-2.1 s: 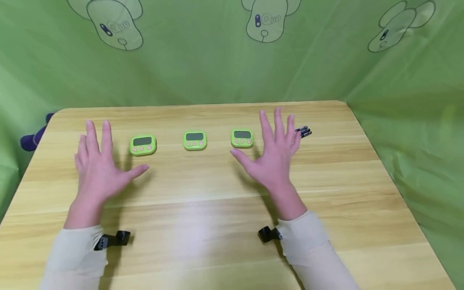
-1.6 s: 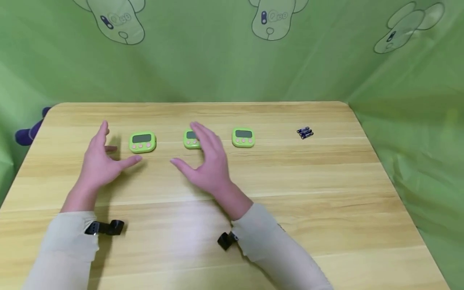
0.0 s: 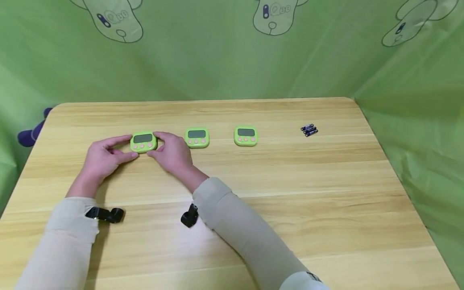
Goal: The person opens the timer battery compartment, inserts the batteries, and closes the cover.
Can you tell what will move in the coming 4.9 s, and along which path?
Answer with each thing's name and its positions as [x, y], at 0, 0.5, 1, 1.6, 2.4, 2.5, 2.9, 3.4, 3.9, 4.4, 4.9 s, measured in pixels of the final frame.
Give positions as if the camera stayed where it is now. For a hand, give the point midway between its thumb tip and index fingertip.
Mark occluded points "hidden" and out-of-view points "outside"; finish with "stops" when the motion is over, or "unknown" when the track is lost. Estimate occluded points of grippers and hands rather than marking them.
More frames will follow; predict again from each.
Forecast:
green digital timer: [144, 143] [144, 149] [157, 159] [188, 166] [218, 162] [218, 162] [217, 165] [217, 164] [214, 165] stops
left hand: [148, 146] [148, 153] [160, 163] [190, 170] [221, 165] [220, 165] [219, 166] [220, 164] stops
right hand: [163, 143] [164, 148] [177, 159] [207, 167] [239, 164] [239, 165] [237, 167] [236, 170] [236, 170] [239, 165] [233, 164]

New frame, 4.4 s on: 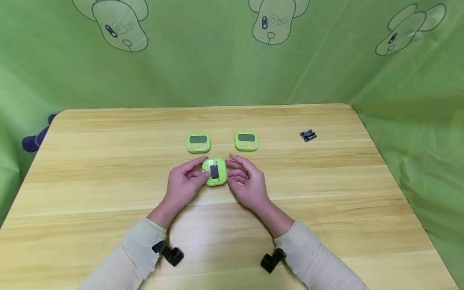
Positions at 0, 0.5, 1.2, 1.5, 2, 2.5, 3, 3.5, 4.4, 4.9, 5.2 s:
green battery cover: [223, 172] [223, 170] [222, 172] [222, 171] [223, 168] [233, 167] [236, 167] stops
right hand: [240, 168] [234, 168] [233, 170] [233, 170] [235, 167] [244, 166] [248, 168] [254, 164] [300, 157] [317, 146] [321, 140]

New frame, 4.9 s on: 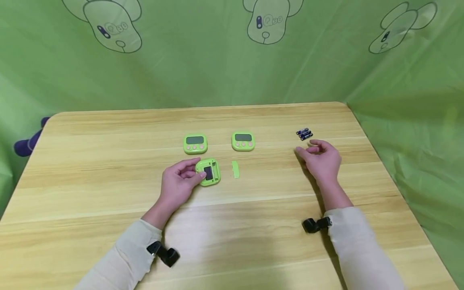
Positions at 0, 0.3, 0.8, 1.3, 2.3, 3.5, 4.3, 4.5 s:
dark blue AAA battery: [306, 136] [306, 136] [307, 136] [307, 139] [285, 151] [232, 169] [217, 173] [216, 173]
right hand: [313, 144] [317, 139] [316, 136] [316, 139] [294, 152] [243, 172] [229, 174] [228, 175]

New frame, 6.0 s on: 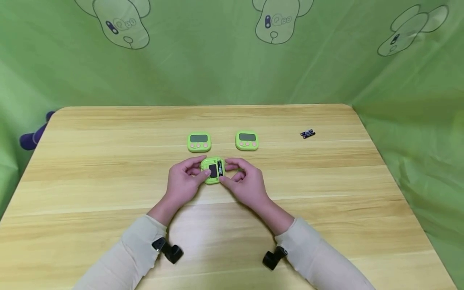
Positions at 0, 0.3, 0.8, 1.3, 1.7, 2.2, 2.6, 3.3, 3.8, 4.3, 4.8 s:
green digital timer: [212, 171] [212, 170] [213, 171] [213, 170] [213, 171] [213, 171] [213, 170] [212, 170] [210, 168] [205, 164] [194, 165]
green battery cover: [239, 168] [239, 168] [237, 168] [237, 167] [229, 168] [222, 169] [221, 169] [220, 169] [218, 166] hidden hidden
left hand: [220, 164] [221, 165] [220, 165] [220, 165] [220, 165] [220, 165] [220, 165] [220, 165] [217, 162] [210, 160] [197, 164]
right hand: [234, 170] [247, 168] [251, 166] [247, 167] [239, 167] [235, 167] [234, 167] [234, 168] [229, 167] [222, 169] [219, 161]

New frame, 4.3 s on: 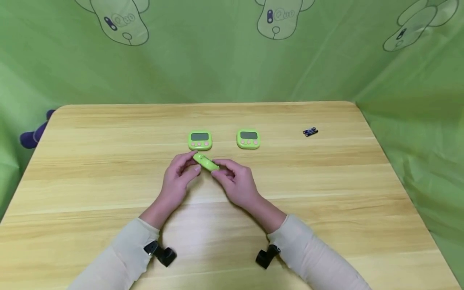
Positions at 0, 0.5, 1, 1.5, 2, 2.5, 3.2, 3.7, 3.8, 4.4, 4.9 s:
green digital timer: [206, 163] [194, 163] [168, 158] [153, 149] [149, 142] stops
left hand: [211, 159] [198, 163] [170, 159] [155, 150] [151, 142] [149, 140] [164, 151] [197, 149] [202, 147] [205, 141] [202, 147]
right hand: [223, 168] [220, 159] [191, 161] [176, 151] [170, 144] [170, 142] [184, 161] [220, 160] [224, 157] [223, 142] [219, 151]

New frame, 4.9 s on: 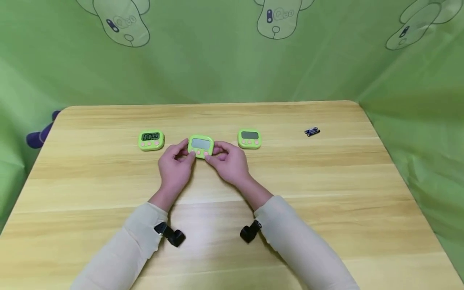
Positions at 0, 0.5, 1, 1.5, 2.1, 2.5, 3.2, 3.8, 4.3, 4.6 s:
green digital timer: [201, 147] [209, 158] [207, 162] stops
green battery cover: hidden hidden [215, 160] [218, 166] [218, 163] [220, 164] [235, 166] stops
left hand: [203, 146] [214, 156] [211, 158] [217, 161] stops
right hand: [220, 150] [228, 165] [229, 169] [228, 163] [229, 162] [231, 163] [246, 164] [256, 164] [289, 159] [305, 150]

